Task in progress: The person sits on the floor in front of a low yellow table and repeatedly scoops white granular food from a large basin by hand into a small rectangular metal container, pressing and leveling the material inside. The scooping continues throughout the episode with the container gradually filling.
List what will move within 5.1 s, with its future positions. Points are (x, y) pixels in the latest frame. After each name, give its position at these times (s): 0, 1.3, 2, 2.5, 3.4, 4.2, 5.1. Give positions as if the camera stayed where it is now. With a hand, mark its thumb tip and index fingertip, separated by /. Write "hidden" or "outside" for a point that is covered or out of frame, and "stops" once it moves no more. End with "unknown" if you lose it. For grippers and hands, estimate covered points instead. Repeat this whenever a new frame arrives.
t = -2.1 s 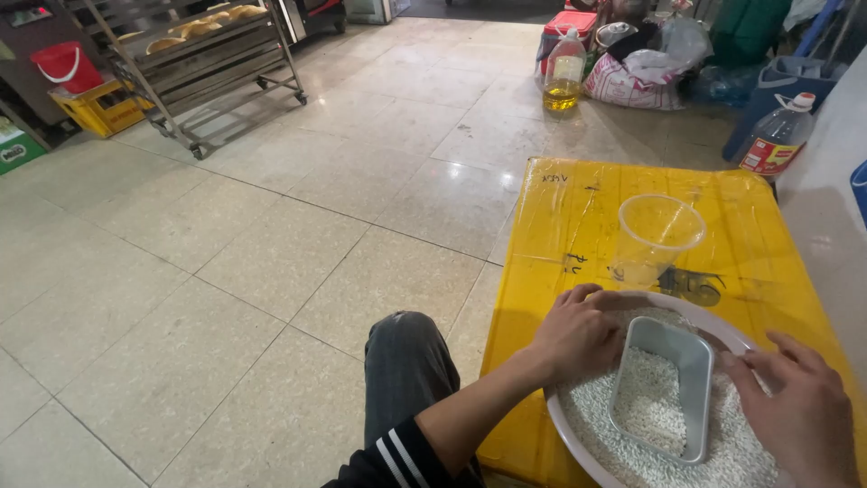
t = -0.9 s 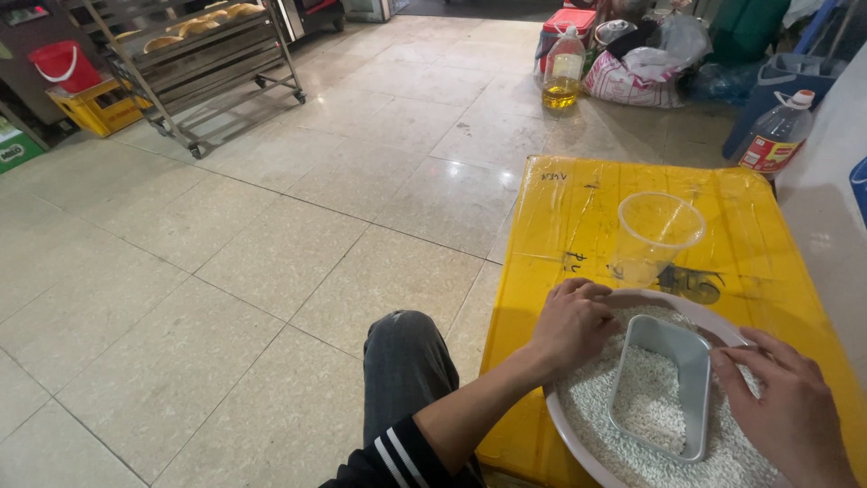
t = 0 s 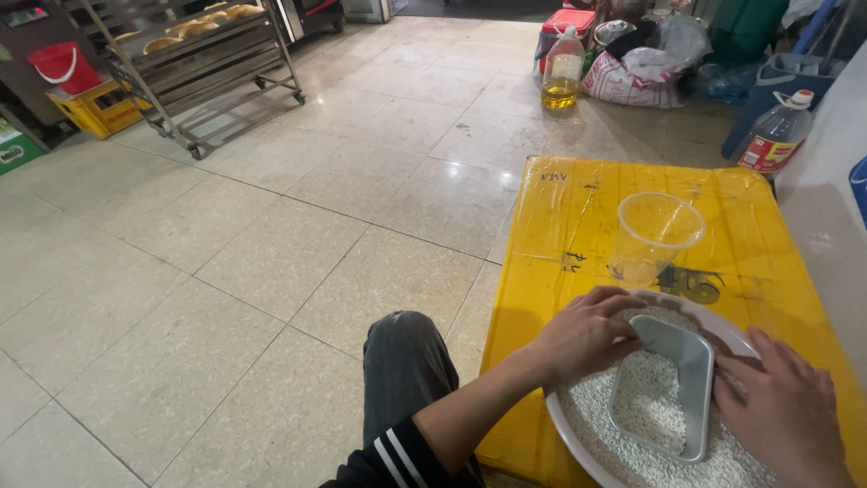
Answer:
left hand: (641, 352)/(642, 345) (640, 363)/(636, 353) (624, 336)/(624, 324) (618, 337)/(606, 346) (624, 318)/(624, 307) (618, 330)/(605, 335) (613, 311)/(613, 306)
right hand: (711, 384)/(715, 357) (719, 364)/(728, 349) (694, 388)/(692, 360) (721, 366)/(728, 350) (717, 385)/(720, 368) (708, 373)/(715, 352) (713, 386)/(721, 364)

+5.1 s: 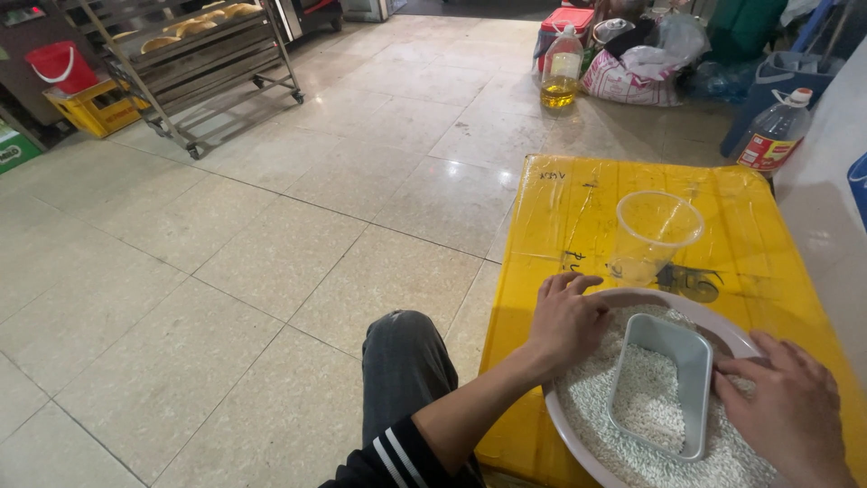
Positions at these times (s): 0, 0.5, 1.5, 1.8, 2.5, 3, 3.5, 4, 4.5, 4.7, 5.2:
left hand: (613, 310)/(614, 305) (633, 343)/(635, 339) (617, 334)/(611, 342) (614, 326)/(612, 323) (618, 335)/(603, 350) (619, 328)/(611, 330) (634, 331)/(626, 333) (635, 348)/(630, 348) (616, 336)/(605, 346) (614, 336)/(608, 339) (618, 318)/(613, 312)
right hand: (714, 385)/(722, 363) (722, 370)/(730, 360) (729, 359)/(733, 341) (728, 360)/(736, 348) (715, 382)/(720, 365) (723, 362)/(735, 350) (712, 367)/(725, 350) (711, 382)/(718, 359) (713, 366)/(736, 361) (716, 366)/(741, 357) (715, 363)/(728, 346)

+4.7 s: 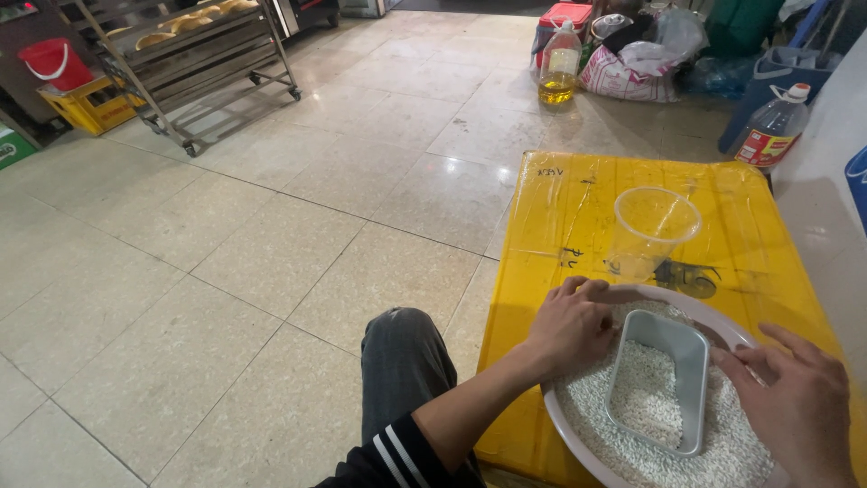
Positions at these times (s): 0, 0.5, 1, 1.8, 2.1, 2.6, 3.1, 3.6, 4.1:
left hand: (614, 333)/(607, 335) (617, 315)/(612, 309) (637, 346)/(639, 339) (617, 331)/(603, 346) (620, 329)/(610, 338) (613, 323)/(611, 325) (633, 350)/(638, 344) (618, 330)/(601, 340) (613, 323)/(609, 329)
right hand: (715, 362)/(740, 353) (714, 359)/(726, 342) (712, 372)/(719, 351) (712, 364)/(733, 356) (695, 373)/(696, 349) (709, 366)/(713, 348) (707, 379)/(710, 359) (715, 372)/(722, 356) (702, 366)/(703, 346)

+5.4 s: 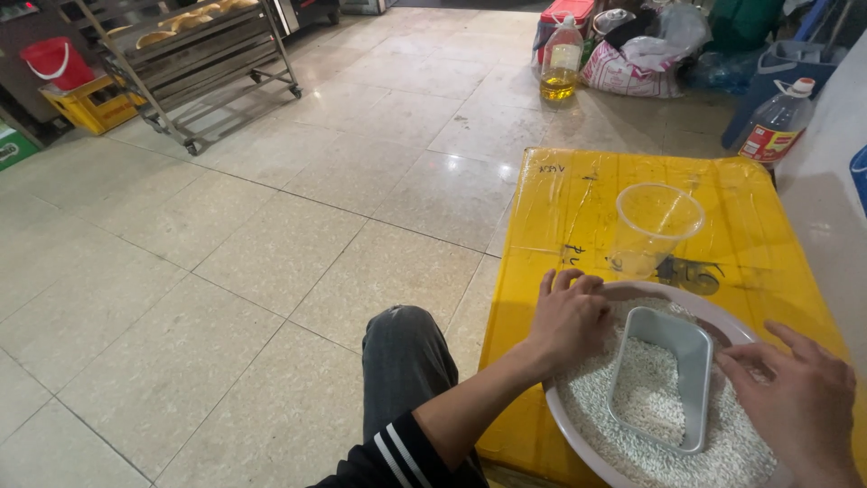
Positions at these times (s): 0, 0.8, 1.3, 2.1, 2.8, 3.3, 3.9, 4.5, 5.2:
left hand: (612, 314)/(607, 319) (614, 321)/(605, 332) (643, 346)/(644, 338) (620, 331)/(611, 341) (631, 325)/(630, 322) (638, 337)/(642, 326) (625, 331)/(621, 330) (625, 335)/(609, 350) (632, 321)/(633, 317)
right hand: (720, 364)/(732, 354) (709, 365)/(712, 343) (715, 371)/(723, 350) (711, 364)/(720, 346) (723, 357)/(736, 344) (711, 377)/(715, 360) (721, 358)/(732, 348) (699, 375)/(693, 348) (719, 366)/(723, 346)

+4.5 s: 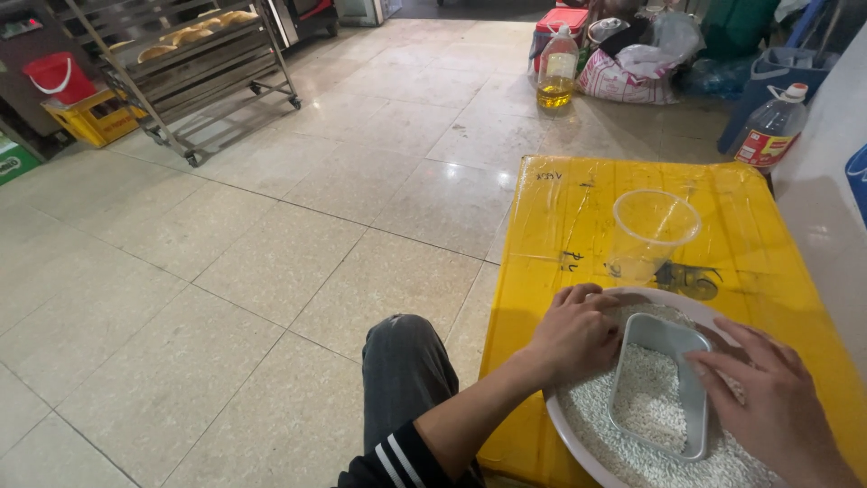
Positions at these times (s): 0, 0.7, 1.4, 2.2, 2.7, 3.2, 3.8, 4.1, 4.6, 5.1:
left hand: (623, 340)/(608, 355) (630, 325)/(631, 321) (615, 332)/(611, 333) (631, 335)/(627, 324) (649, 351)/(651, 339) (623, 341)/(618, 333) (663, 353)/(657, 347) (631, 324)/(636, 320) (628, 335)/(623, 341) (639, 333)/(635, 330)
right hand: (699, 379)/(692, 352) (718, 370)/(722, 350) (722, 373)/(725, 364) (749, 370)/(758, 368) (723, 374)/(725, 365) (725, 355)/(722, 349) (732, 375)/(732, 365) (735, 373)/(734, 366) (713, 372)/(715, 350) (732, 365)/(737, 353)

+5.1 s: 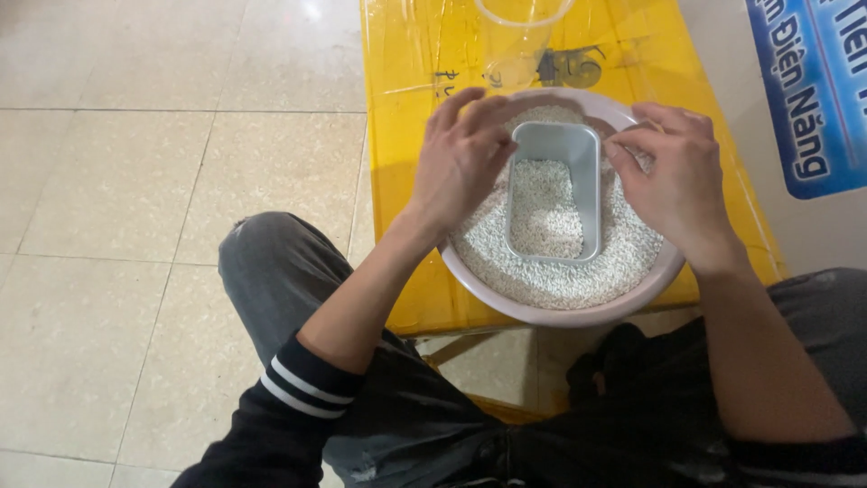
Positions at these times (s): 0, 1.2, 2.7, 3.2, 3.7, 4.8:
left hand: (517, 146)/(512, 145) (503, 135)/(502, 130) (502, 147)/(494, 169) (513, 151)/(505, 165) (527, 164)/(526, 163) (502, 153)/(502, 168)
right hand: (609, 150)/(614, 136) (611, 160)/(617, 152) (606, 160)/(610, 152) (599, 156)/(597, 141) (601, 173)/(600, 155) (594, 164)/(590, 148)

